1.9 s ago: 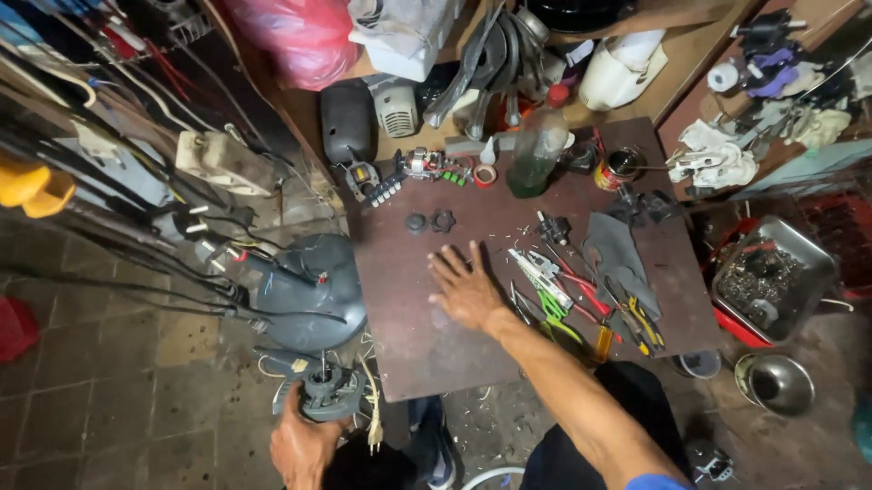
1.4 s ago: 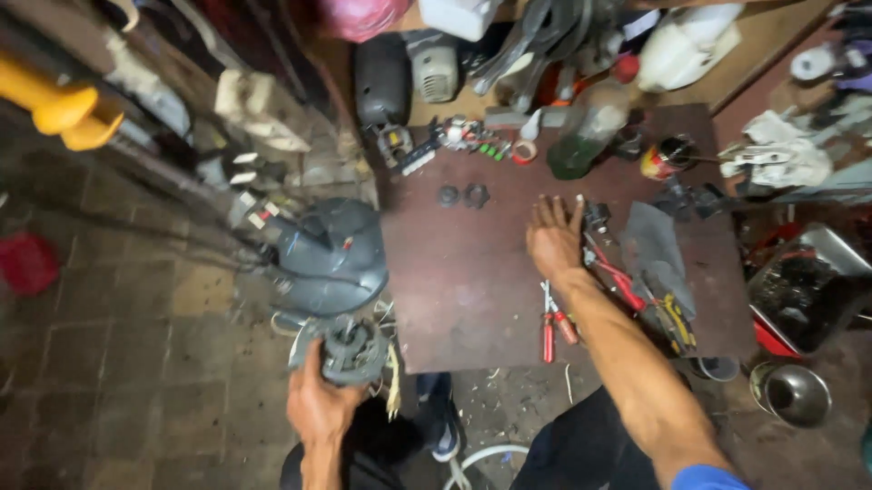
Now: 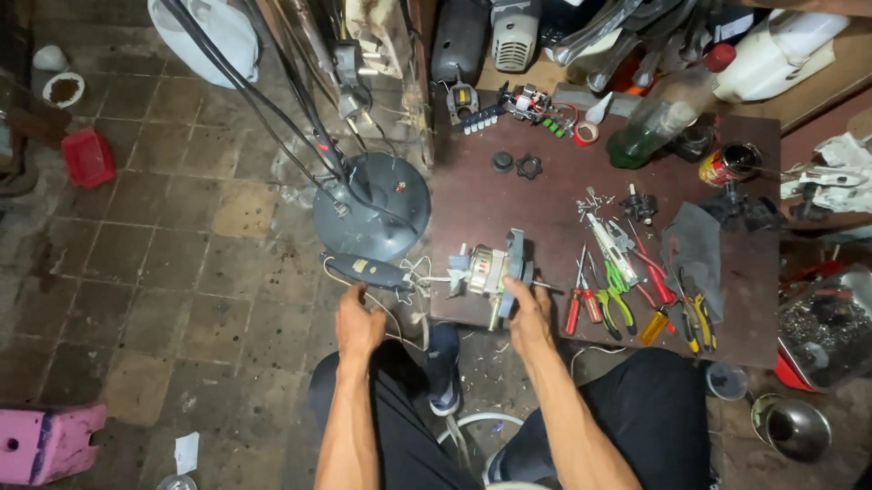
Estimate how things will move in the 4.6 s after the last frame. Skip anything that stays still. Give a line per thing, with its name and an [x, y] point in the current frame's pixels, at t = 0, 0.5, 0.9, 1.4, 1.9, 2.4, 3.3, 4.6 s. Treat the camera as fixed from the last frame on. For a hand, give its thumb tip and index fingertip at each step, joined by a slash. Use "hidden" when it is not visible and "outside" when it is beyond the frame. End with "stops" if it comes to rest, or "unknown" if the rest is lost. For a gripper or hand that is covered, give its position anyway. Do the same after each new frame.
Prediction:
electric fan motor with gray mounting plate: [493, 274] [494, 254] [493, 256] [509, 238] [513, 232] stops
long gray fan neck housing with cord: [369, 272] [367, 267] [368, 269] [410, 308] [433, 324] [448, 340] [468, 353] [540, 367]
left hand: [379, 312]/[367, 286] [410, 313]/[405, 278] [404, 291]/[407, 297] [413, 288]/[416, 294] [438, 285]/[442, 302] [447, 292]/[450, 310] [457, 391]/[442, 327] [479, 392]/[490, 417]
right hand: [512, 288]/[534, 283] [508, 244]/[524, 257] [501, 247]/[524, 258] [524, 232]/[539, 237] [534, 222]/[553, 232] [438, 350]/[443, 336] [502, 330]/[499, 332] [506, 381]/[494, 351]

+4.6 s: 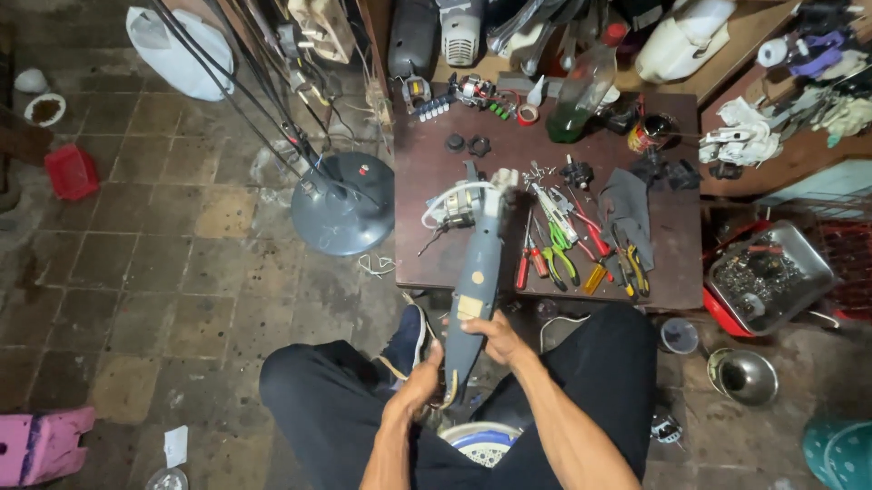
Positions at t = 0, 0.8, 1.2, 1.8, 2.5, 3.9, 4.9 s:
electric fan motor with gray mounting plate: [467, 206] [467, 206] [466, 198] [486, 174] stops
long gray fan neck housing with cord: [476, 293] [424, 298] [421, 300] [433, 290] [435, 289] [439, 279] [439, 278]
red-handled screwdriver: [525, 260] [525, 260] [525, 260] [525, 260] [520, 271] [471, 352] [465, 356]
left hand: [438, 340]/[453, 366] [401, 320]/[453, 339] [402, 324]/[453, 341] [411, 313]/[458, 332] [418, 310]/[446, 321] [429, 295]/[445, 308] [427, 297]/[436, 302]
right hand: [461, 327]/[452, 306] [463, 283]/[459, 288] [469, 199]/[502, 216] [497, 160]/[506, 179] [516, 262]/[520, 256] [482, 362]/[483, 364] [478, 374]/[473, 359]

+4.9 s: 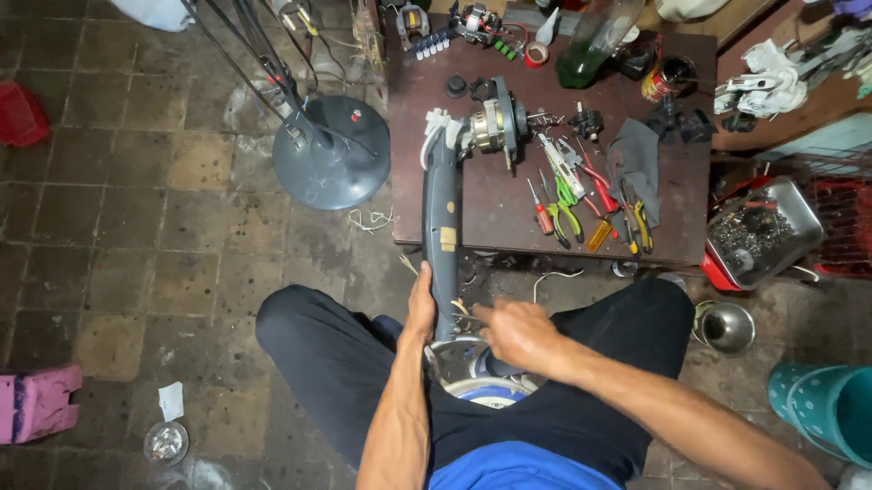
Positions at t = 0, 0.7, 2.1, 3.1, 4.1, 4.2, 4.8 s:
red-handled screwdriver: [474, 317] [478, 317] [508, 338] [513, 321] [482, 309] [481, 313] [511, 315]
left hand: [433, 256]/[439, 260] [435, 263]/[448, 279] [420, 268]/[467, 280] [438, 259]/[459, 278] [434, 261]/[450, 281] [431, 268]/[446, 283] [430, 268]/[446, 270]
right hand: [484, 332]/[478, 318] [483, 328]/[497, 312] [517, 348]/[519, 345] [476, 333]/[479, 330] [494, 324]/[504, 320] [498, 326]/[501, 317] [507, 312]/[490, 304]

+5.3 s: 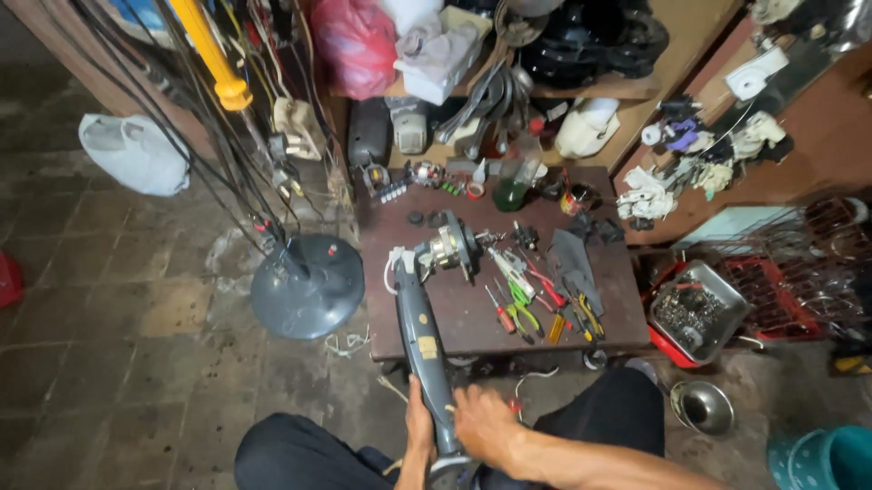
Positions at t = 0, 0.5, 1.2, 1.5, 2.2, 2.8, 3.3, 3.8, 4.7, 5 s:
long gray fan neck housing with cord: [424, 347] [426, 342] [423, 346] [422, 349] [425, 365] stops
red-handled screwdriver: [507, 406] [494, 393] [523, 395] [517, 425] [462, 362] hidden hidden [470, 336] stops
right hand: [464, 423]/[465, 417] [460, 424]/[462, 416] [471, 411]/[472, 414] [495, 385]/[489, 374] [469, 380]/[464, 373] [464, 359]/[469, 364] [456, 356]/[462, 354] [444, 357]/[450, 354] [445, 356]/[451, 358] [439, 350]/[444, 346]

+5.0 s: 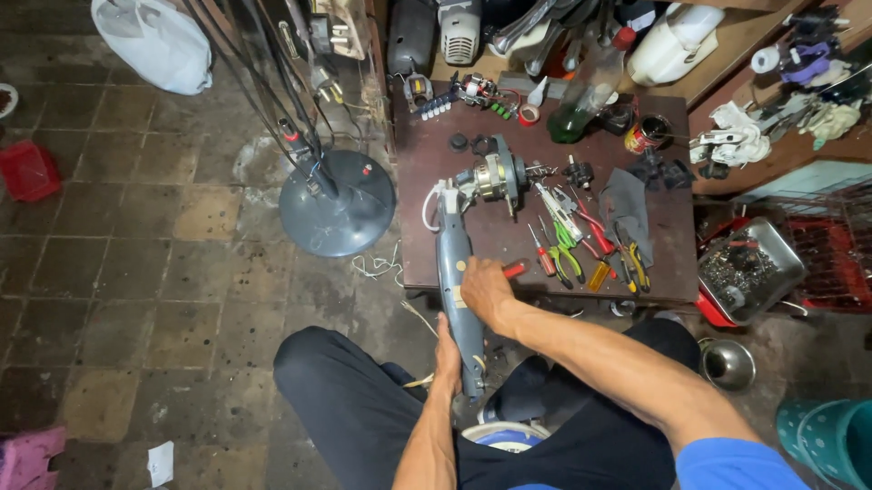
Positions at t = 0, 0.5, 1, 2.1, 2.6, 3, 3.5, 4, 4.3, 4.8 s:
red-handled screwdriver: [507, 272] [519, 273] [516, 276] [535, 309] [493, 249] [488, 240] hidden hidden hidden hidden
right hand: [474, 285]/[479, 281] [481, 285]/[486, 287] [476, 289]/[481, 292] [527, 283]/[520, 275] [500, 269]/[494, 247] [503, 255]/[489, 238] [486, 218]/[484, 235] [475, 222]/[481, 231] [469, 220]/[478, 224] [463, 222]/[471, 227]

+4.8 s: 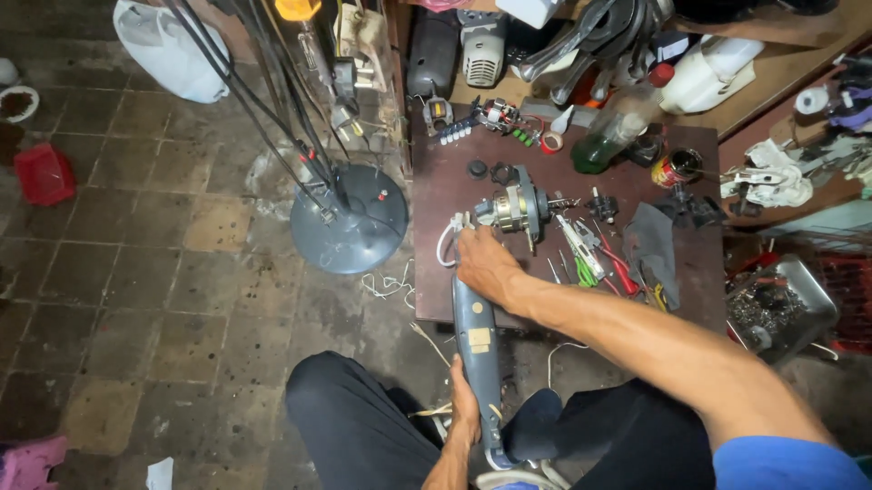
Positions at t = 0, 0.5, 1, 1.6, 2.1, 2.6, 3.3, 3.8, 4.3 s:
red-handled screwdriver: hidden [495, 246] [496, 248] [501, 249] [505, 254] [502, 250] [516, 267] [539, 291] [539, 291]
left hand: [453, 355]/[496, 377] [453, 355]/[498, 375] [453, 354]/[496, 375] [453, 353]/[493, 368] [454, 352]/[496, 371] [453, 353]/[497, 368] [454, 354]/[502, 375] [464, 347]/[506, 362] [470, 344]/[496, 355]
right hand: [481, 259]/[490, 264] [470, 262]/[475, 257] [477, 256]/[474, 252] [486, 286]/[483, 269] [473, 279]/[472, 264] [479, 265]/[480, 259] [518, 255]/[525, 254] [498, 412]/[515, 395] [494, 425]/[519, 413]

